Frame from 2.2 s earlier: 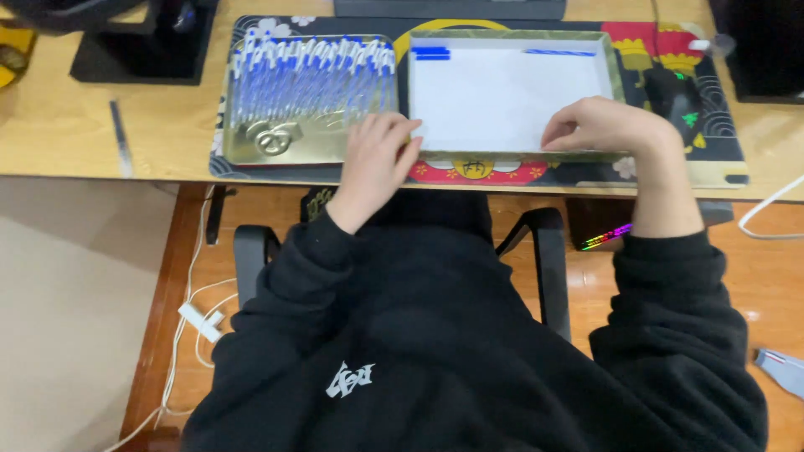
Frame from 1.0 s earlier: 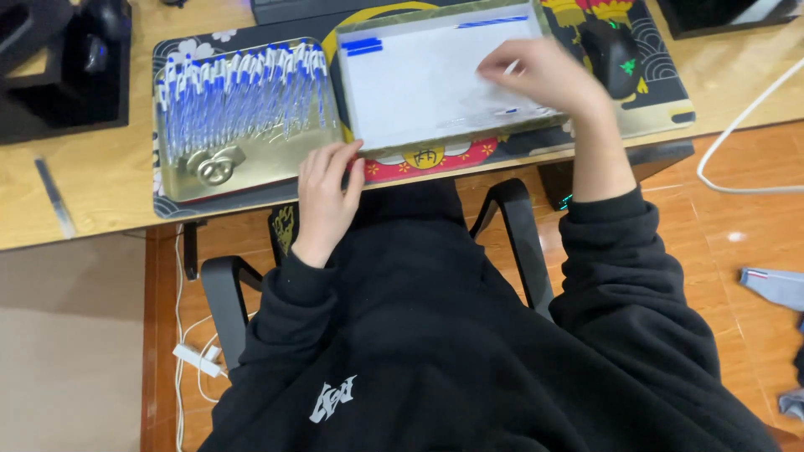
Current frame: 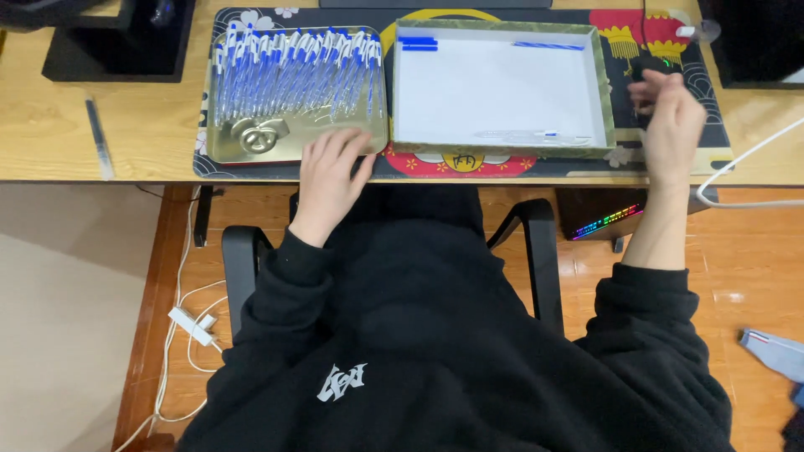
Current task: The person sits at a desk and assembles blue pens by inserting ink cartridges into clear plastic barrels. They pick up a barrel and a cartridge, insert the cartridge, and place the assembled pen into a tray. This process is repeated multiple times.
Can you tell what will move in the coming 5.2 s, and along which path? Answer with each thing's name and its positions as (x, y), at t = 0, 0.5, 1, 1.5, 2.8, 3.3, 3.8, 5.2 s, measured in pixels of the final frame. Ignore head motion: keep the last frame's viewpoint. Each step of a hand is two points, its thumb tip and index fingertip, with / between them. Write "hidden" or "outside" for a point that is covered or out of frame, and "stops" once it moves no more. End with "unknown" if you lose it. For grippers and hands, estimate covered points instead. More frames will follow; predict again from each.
black wired computer mouse: (651, 83) (640, 89) (632, 91) (639, 88) (631, 97) (630, 89) (639, 92) (640, 90)
left hand: (373, 156)/(369, 138) (386, 150)/(387, 130) stops
right hand: (668, 79)/(641, 75) (634, 106)/(659, 68) (630, 97)/(647, 67) (635, 100)/(653, 65) (627, 100)/(639, 71) (623, 98)/(636, 66) (635, 103)/(652, 77) (632, 97)/(650, 68)

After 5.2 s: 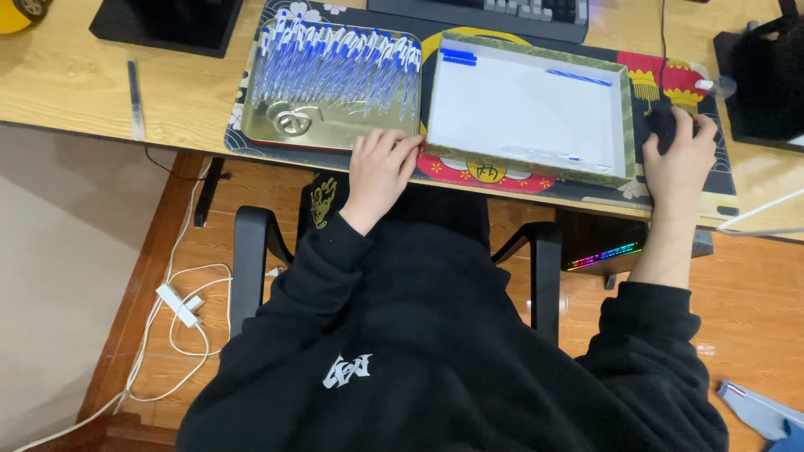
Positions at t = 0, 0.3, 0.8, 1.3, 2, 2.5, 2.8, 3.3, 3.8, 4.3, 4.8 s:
black wired computer mouse: (663, 129) (659, 130) (685, 135) (696, 148) (708, 160) (700, 156) (699, 155) (699, 155) (698, 156) (689, 141) (680, 132)
right hand: (654, 135)/(675, 110) (652, 139)/(668, 112) (679, 120)/(706, 102) (690, 152)/(716, 133) (697, 162)/(721, 146) (691, 157)/(713, 138) (691, 156)/(713, 139) (690, 157)/(713, 140) (690, 157)/(712, 140) (678, 145)/(703, 120) (673, 135)/(693, 111)

